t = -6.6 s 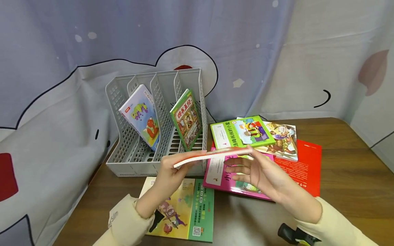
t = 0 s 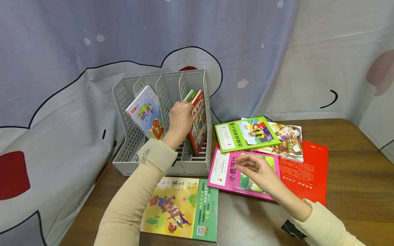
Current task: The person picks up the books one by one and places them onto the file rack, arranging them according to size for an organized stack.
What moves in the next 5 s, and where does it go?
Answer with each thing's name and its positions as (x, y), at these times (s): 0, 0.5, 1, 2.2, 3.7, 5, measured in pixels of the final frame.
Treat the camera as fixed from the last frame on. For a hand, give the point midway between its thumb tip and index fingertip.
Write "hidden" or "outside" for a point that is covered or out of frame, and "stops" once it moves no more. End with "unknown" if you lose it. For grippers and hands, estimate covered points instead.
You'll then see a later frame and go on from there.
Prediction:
yellow book with green band: (178, 208) (178, 208) (178, 208) (178, 208) (173, 203) (170, 191)
left hand: (188, 110) (182, 115) (187, 117) (151, 191) (152, 179) (158, 166)
right hand: (232, 164) (231, 165) (223, 181) (217, 202) (216, 200) (203, 176)

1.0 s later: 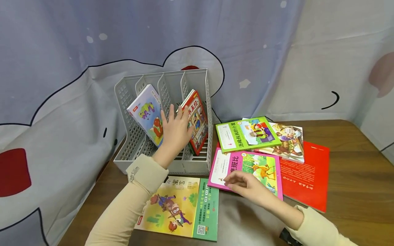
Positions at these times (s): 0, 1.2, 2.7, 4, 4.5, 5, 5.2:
yellow book with green band: (179, 207) (179, 207) (174, 202) (172, 190) (178, 199) (183, 194) (190, 172)
left hand: (189, 116) (152, 190) (153, 178) (160, 165) (172, 178) (163, 161) (147, 148)
right hand: (224, 181) (217, 202) (216, 200) (205, 175) (197, 184) (205, 181) (215, 166)

